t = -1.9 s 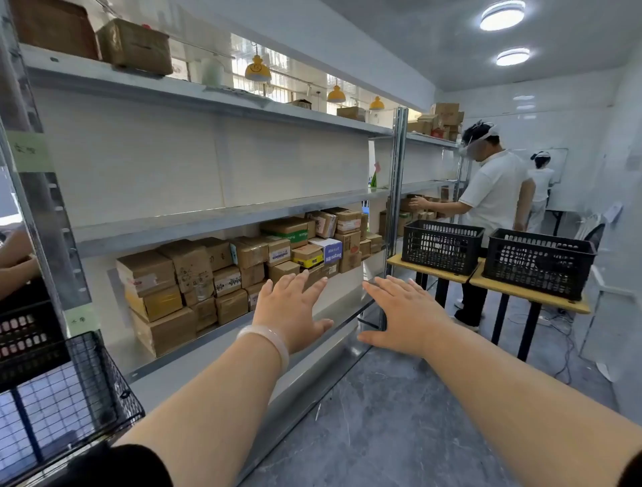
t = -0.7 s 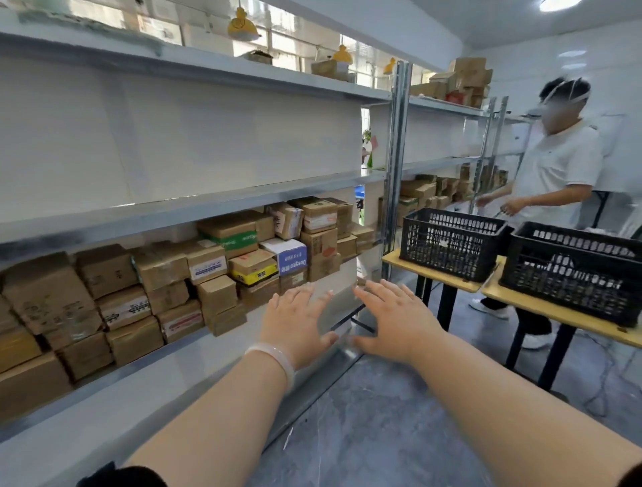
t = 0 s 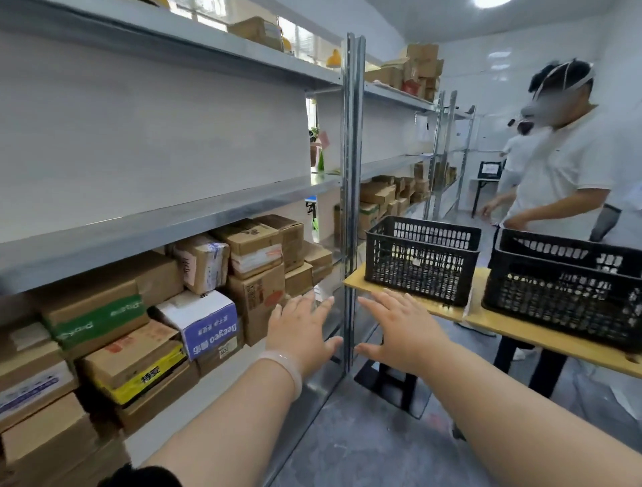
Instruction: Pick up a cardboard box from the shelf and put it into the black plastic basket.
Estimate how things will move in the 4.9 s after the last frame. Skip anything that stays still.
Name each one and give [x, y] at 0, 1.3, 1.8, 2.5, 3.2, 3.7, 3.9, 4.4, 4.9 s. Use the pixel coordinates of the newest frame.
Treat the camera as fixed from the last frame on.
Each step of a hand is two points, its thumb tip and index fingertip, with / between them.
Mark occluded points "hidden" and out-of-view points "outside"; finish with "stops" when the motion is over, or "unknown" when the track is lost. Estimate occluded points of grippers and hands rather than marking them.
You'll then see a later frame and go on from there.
small cardboard box with flower drawing: [316, 256] [316, 256] [316, 256] [314, 249] [358, 223] [351, 197] [336, 215] [306, 284] [285, 407]
left hand: [342, 332]/[331, 289] [337, 249]/[327, 238] [322, 252]/[311, 246] [321, 250]/[305, 248] [361, 230]/[333, 219] [366, 205]/[309, 198] [351, 217]/[294, 213] [323, 302]/[312, 283] [331, 390]/outside
right hand: [353, 342]/[356, 289] [339, 250]/[335, 236] [324, 250]/[319, 242] [326, 249]/[321, 248] [370, 234]/[369, 218] [373, 221]/[364, 196] [363, 223]/[348, 203] [335, 281]/[303, 254] [326, 357]/[288, 340]

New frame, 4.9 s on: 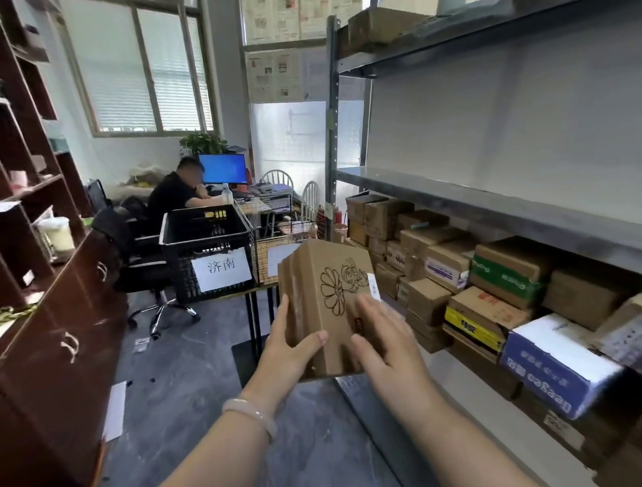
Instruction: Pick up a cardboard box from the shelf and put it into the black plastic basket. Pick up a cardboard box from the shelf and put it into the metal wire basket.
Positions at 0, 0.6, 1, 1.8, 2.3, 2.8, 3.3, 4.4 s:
small cardboard box with flower drawing: [329, 306] [251, 240] [258, 222] [236, 201] [228, 191] [256, 207] [250, 219] [236, 198]
left hand: [328, 335]/[291, 289] [237, 259]/[240, 255] [249, 231]/[238, 229] [223, 201]/[218, 195] [216, 190]/[208, 188] [236, 204]/[232, 197] [233, 215]/[228, 209] [269, 212]/[270, 195]
right hand: [352, 331]/[358, 288] [265, 256]/[280, 233] [267, 233]/[273, 212] [247, 217]/[244, 192] [234, 199]/[237, 183] [255, 209]/[266, 204] [246, 226]/[255, 221] [267, 219]/[282, 203]

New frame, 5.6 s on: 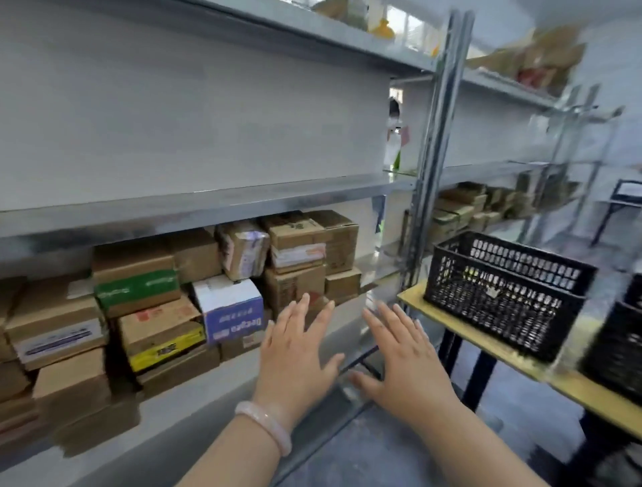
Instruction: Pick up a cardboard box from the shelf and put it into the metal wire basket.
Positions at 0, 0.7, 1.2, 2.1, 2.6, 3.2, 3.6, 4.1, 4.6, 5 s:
Procter & Gamble cardboard box: [337, 239] [337, 239] [337, 239] [340, 237] [381, 228] [419, 245] [381, 256] [255, 384] outside outside
left hand: [343, 348]/[329, 294] [403, 260]/[394, 228] [372, 245]/[363, 223] [342, 225]/[322, 221] [386, 239]/[357, 223] [417, 278]/[393, 237] [415, 276]/[347, 260] [288, 438]/[200, 436] outside unknown
right hand: [346, 366]/[366, 300] [412, 269]/[426, 235] [372, 249]/[377, 228] [354, 224]/[348, 223] [399, 227]/[399, 219] [466, 215]/[427, 231] [415, 273]/[376, 239] [264, 323]/[237, 333] [39, 445]/[11, 409] outside

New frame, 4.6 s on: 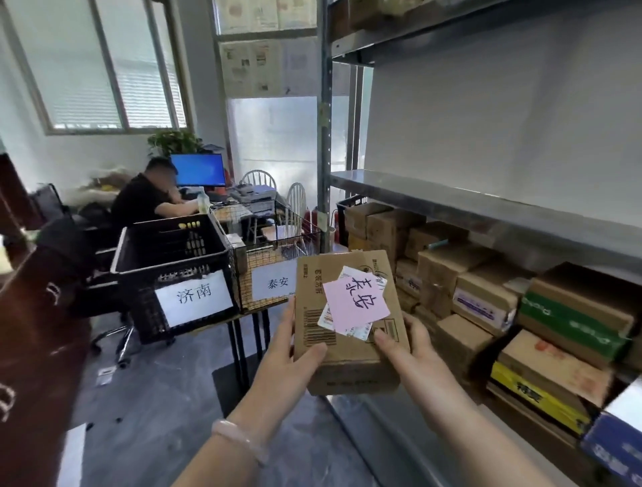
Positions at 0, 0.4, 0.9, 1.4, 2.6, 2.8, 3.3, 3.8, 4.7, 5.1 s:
Procter & Gamble cardboard box: [348, 319] [283, 269] [235, 206] [244, 194] [244, 257] [244, 259] [237, 238] stops
left hand: [324, 340]/[297, 294] [280, 284]/[253, 251] [234, 218]/[214, 193] [244, 198]/[229, 184] [233, 222]/[228, 219] [235, 224]/[230, 220] [252, 226]/[250, 209] [313, 254]/[321, 228] outside unknown
right hand: [375, 324]/[393, 302] [303, 283]/[312, 248] [245, 219]/[255, 193] [253, 197]/[258, 179] [246, 251]/[246, 243] [247, 256]/[247, 244] [251, 228]/[259, 211] [309, 262]/[330, 234] outside unknown

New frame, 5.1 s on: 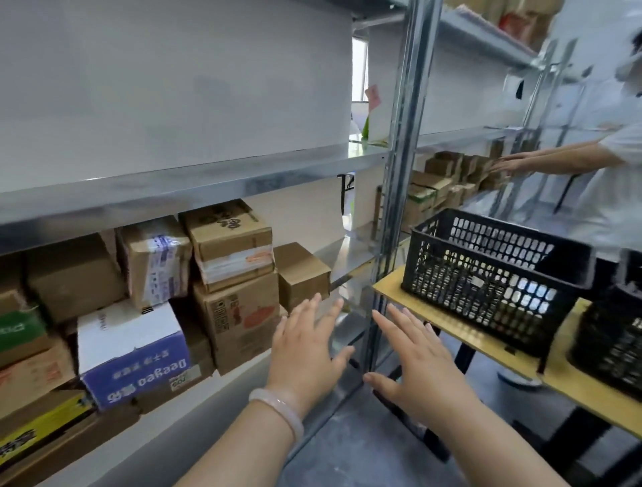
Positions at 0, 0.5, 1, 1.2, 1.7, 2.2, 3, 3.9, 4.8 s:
plain flat cardboard box: [300, 274] [300, 274] [300, 274] [300, 274] [303, 258] [353, 230] [231, 451] hidden hidden
left hand: [352, 340]/[339, 291] [342, 266]/[331, 240] [315, 262]/[298, 247] [309, 264]/[288, 254] [316, 259]/[293, 248] [375, 245]/[344, 217] [347, 446]/outside unknown
right hand: [361, 369]/[376, 302] [349, 279]/[356, 241] [322, 255]/[319, 237] [314, 263]/[313, 247] [322, 259]/[315, 244] [375, 242]/[372, 217] [297, 479]/[247, 329] unknown

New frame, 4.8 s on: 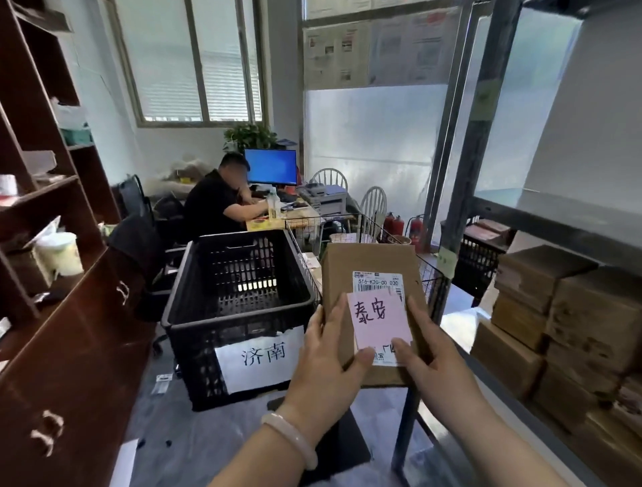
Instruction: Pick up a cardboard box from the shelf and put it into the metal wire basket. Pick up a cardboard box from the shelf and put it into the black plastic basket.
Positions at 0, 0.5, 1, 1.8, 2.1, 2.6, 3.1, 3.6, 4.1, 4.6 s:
plain flat cardboard box: [373, 313] [359, 236] [356, 241] [336, 267] [335, 266] [336, 265] [336, 265] hidden hidden hidden
left hand: [372, 343]/[346, 292] [358, 252]/[342, 218] [339, 237]/[328, 224] [325, 234]/[322, 224] [326, 238]/[323, 225] [338, 252]/[336, 230] [436, 310]/[444, 265] outside unknown
right hand: [392, 339]/[409, 295] [369, 252]/[377, 227] [359, 241]/[363, 229] [339, 271]/[343, 262] [335, 275]/[342, 262] [342, 253]/[351, 233] [426, 320]/[465, 277] outside unknown

